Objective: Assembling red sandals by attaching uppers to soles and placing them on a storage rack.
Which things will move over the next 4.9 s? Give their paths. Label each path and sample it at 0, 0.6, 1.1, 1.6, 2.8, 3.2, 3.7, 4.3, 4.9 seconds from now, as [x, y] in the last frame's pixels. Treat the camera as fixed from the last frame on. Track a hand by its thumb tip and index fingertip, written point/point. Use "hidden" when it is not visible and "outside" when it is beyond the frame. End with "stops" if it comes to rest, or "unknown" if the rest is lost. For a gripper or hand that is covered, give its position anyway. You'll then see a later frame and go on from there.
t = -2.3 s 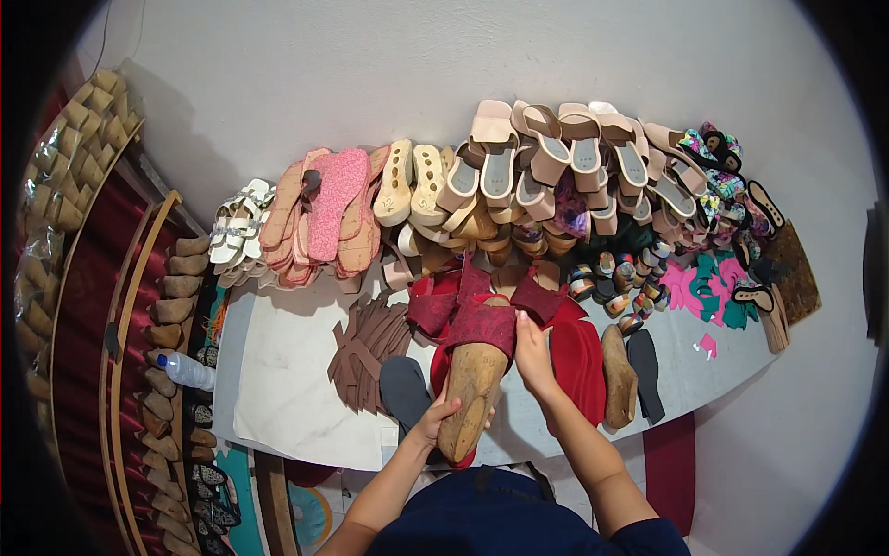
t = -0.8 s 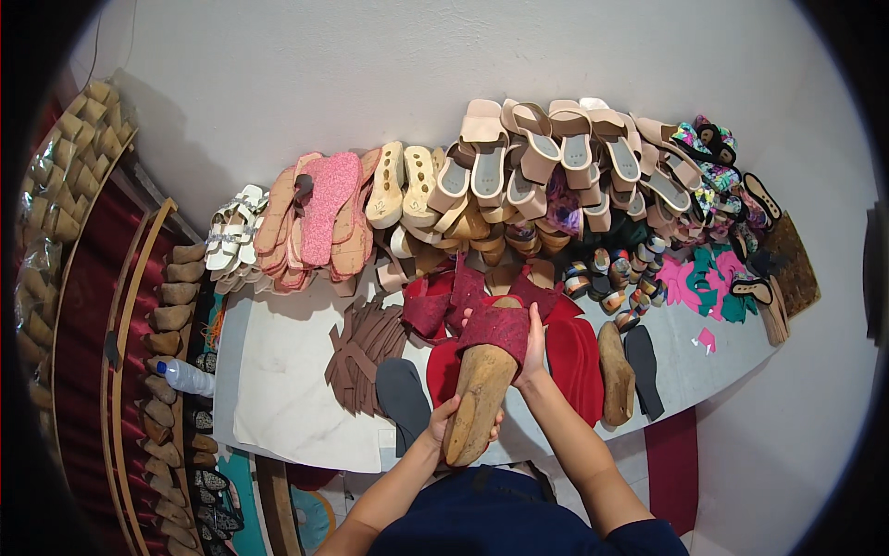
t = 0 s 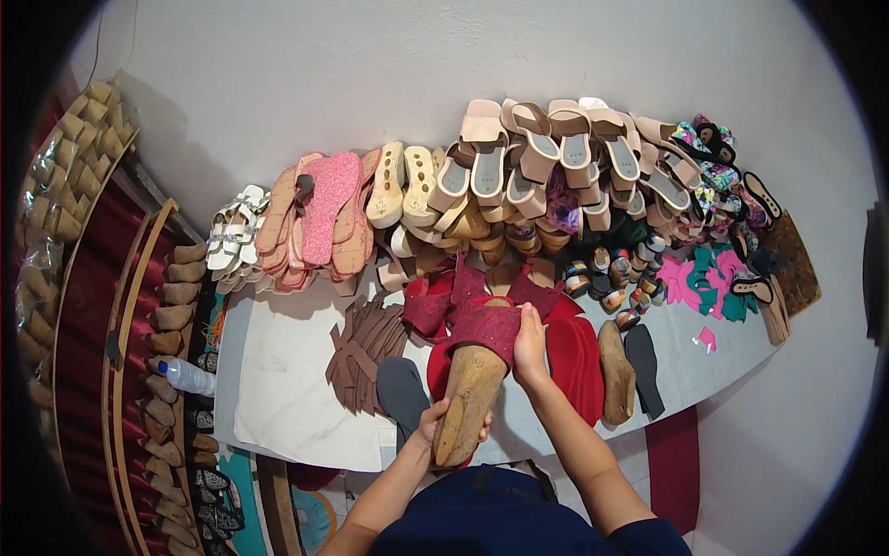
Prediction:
wooden shoe last: [468, 398] [477, 395] [476, 395] [476, 396] [480, 400] [481, 400] [480, 399] [478, 399] [486, 398]
left hand: [439, 397]/[488, 398] [449, 391]/[498, 395] [450, 387]/[499, 393] [451, 391]/[491, 394] [453, 380]/[502, 393] [455, 380]/[503, 394] [451, 374]/[502, 389] [455, 381]/[499, 396] [460, 377]/[509, 392]
right hand: [528, 304]/[509, 306] [538, 297]/[499, 291] [529, 298]/[490, 298] [523, 314]/[496, 313] [526, 315]/[490, 316] [520, 314]/[470, 320] [520, 317]/[482, 317] [538, 313]/[522, 308] [544, 309]/[514, 316]

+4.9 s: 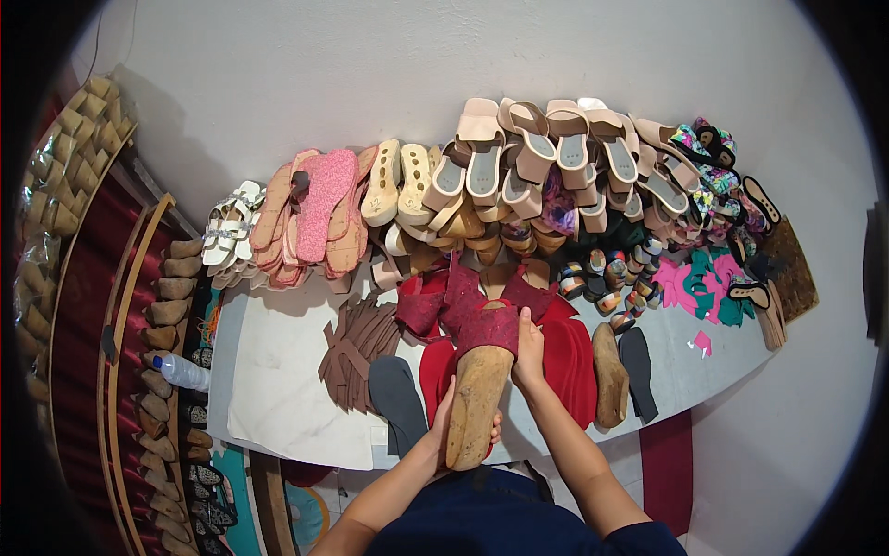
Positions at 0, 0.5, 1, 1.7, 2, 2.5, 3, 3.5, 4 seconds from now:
red slide sandal with maroon strap: [488, 335] [473, 337] [464, 330] [460, 333] [459, 336] [448, 335] [416, 319] [405, 353] [445, 368]
wooden shoe last: [476, 399] [472, 397] [463, 391] [470, 393] [474, 393] [455, 390] [437, 367] [505, 370] [507, 380]
left hand: [450, 377]/[499, 394] [443, 373]/[495, 388] [433, 367]/[485, 380] [443, 375]/[481, 378] [423, 352]/[458, 350] [421, 326]/[458, 324] [389, 318]/[437, 311] [369, 318]/[416, 309] [412, 321]/[468, 325]
right hand: [535, 310]/[505, 317] [498, 316]/[492, 325] [496, 319]/[483, 324] [475, 337]/[466, 338] [480, 337]/[464, 349] [461, 344]/[490, 335] [446, 405]/[456, 346] [511, 410]/[522, 367] [496, 415]/[528, 383]

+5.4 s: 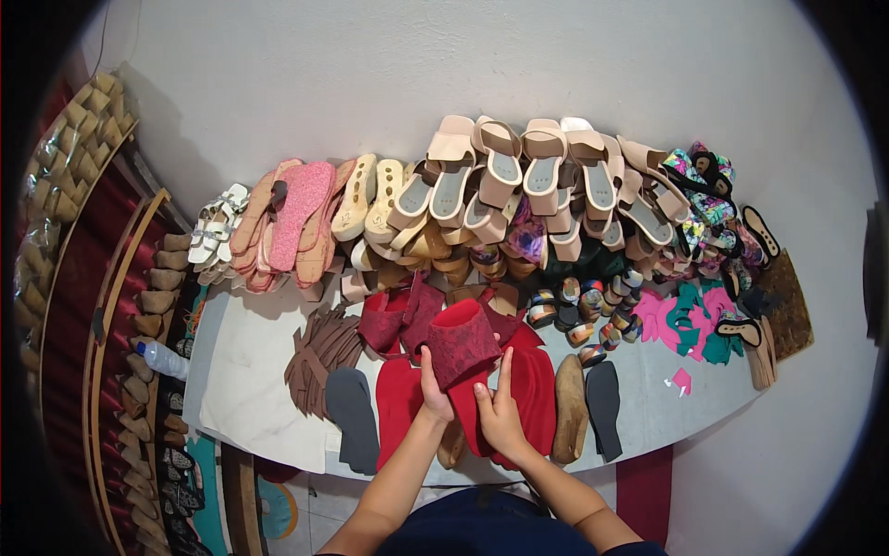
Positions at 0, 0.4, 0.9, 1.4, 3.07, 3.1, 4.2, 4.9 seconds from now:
red slide sandal with maroon strap: [467, 370] [464, 368] [462, 372] [453, 358] [471, 387] [471, 389] [469, 394] [461, 401]
left hand: [420, 344]/[476, 329] [421, 340]/[457, 330] [423, 339]/[452, 331] [441, 364]/[441, 348] [477, 412]/[470, 382] [478, 414]/[472, 384] [477, 422]/[470, 398] [470, 423]/[467, 396]
right hand: [478, 386]/[511, 352] [474, 386]/[505, 353] [480, 377]/[491, 354] [472, 375]/[483, 350] [520, 341]/[505, 333] [527, 334]/[509, 328] [490, 352]/[469, 332] [483, 357]/[467, 348]

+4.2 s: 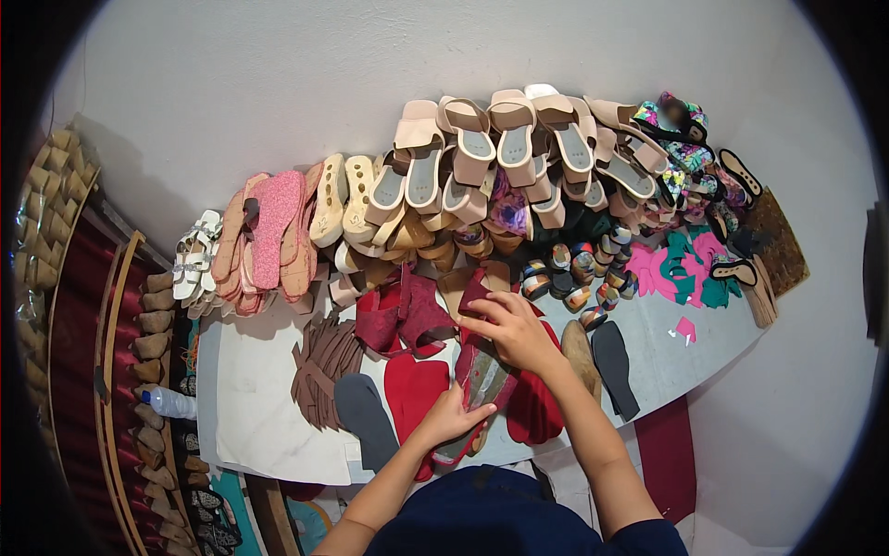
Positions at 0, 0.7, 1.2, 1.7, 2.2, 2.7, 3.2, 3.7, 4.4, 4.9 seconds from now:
left hand: [492, 405]/[480, 382] [485, 408]/[477, 380] [459, 382]/[477, 381] [482, 396]/[470, 392] [481, 390]/[466, 388] [477, 386]/[476, 374] [486, 389]/[473, 386] [479, 386]/[468, 384] [470, 389]/[462, 380] [471, 400]/[480, 391]
right hand: [493, 332]/[468, 316] [486, 339]/[468, 332] [491, 341]/[476, 334] [478, 304]/[490, 321] [476, 300]/[488, 318] [528, 261]/[491, 288] [463, 314]/[478, 309] [464, 294]/[485, 317] [470, 287]/[481, 306] [484, 286]/[486, 312]

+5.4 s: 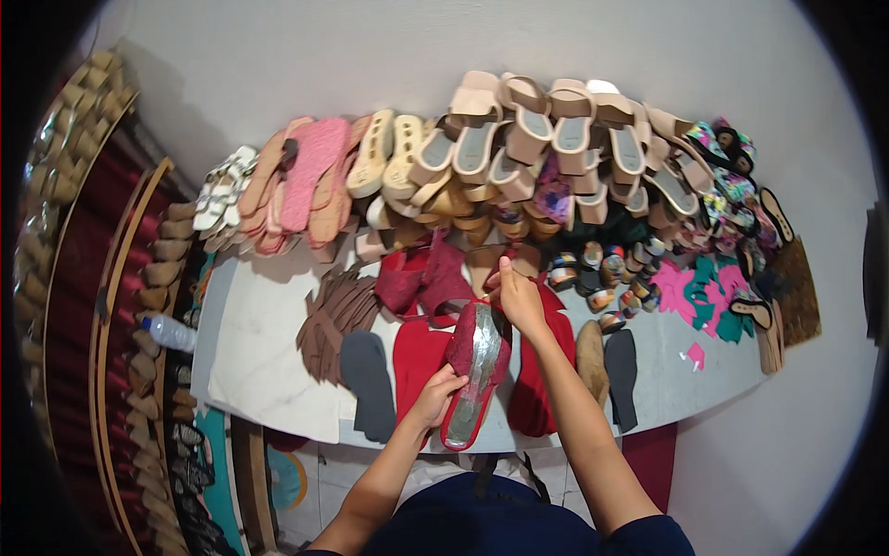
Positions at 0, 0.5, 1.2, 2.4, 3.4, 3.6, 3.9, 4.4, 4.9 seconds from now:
red slide sandal with maroon strap: [475, 370] [357, 367] [319, 358] [334, 356] [324, 361] [325, 356] [328, 354] [352, 366] [364, 359]
dark gray outsole: [368, 382] [368, 382] [359, 386] [357, 373] [311, 362] [313, 363] [317, 363] [332, 385] [347, 382]
left hand: [466, 378]/[474, 358] [343, 371]/[358, 351] [302, 354]/[324, 345] [313, 350]/[340, 343] [312, 350]/[348, 347] [322, 356]/[349, 351] [345, 376]/[352, 352] [362, 397]/[364, 380] [371, 391]/[373, 371]
right hand: [504, 260]/[490, 286] [412, 298]/[414, 302] [380, 377]/[400, 353] [403, 348]/[396, 333] [358, 341]/[370, 323] [361, 344]/[373, 326] [363, 345]/[377, 324] [370, 293]/[369, 310] [402, 286]/[400, 307]

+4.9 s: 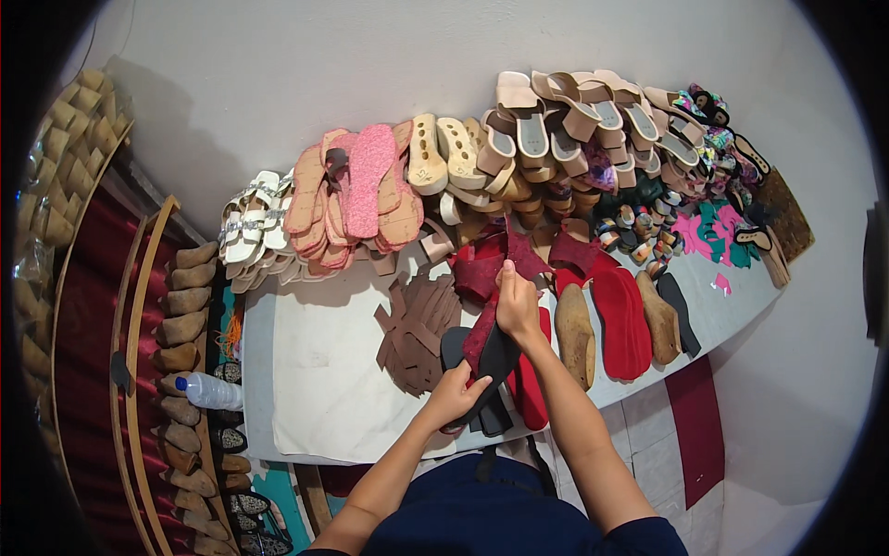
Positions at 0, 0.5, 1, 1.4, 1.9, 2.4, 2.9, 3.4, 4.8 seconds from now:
red slide sandal with maroon strap: [478, 347] [522, 328] [556, 312] [568, 310] [574, 307] [570, 315] [581, 332] [573, 331] [631, 321]
dark gray outsole: [496, 361] [541, 336] [573, 318] [583, 314] hidden hidden hidden hidden hidden
left hand: [489, 379]/[482, 360] [535, 363]/[532, 338] [558, 368]/[566, 331] [577, 364]/[573, 322] [566, 344]/[555, 306] [564, 344]/[558, 313] [540, 311]/[593, 326] [545, 309]/[592, 315] [643, 353]/[638, 341]
right hand: [512, 262]/[501, 287] [556, 237]/[548, 268] [582, 223]/[569, 254] [588, 220]/[575, 251] [602, 234]/[577, 251] [581, 273]/[571, 274] [584, 274]/[570, 273] [575, 273]/[563, 273] [632, 275]/[623, 271]

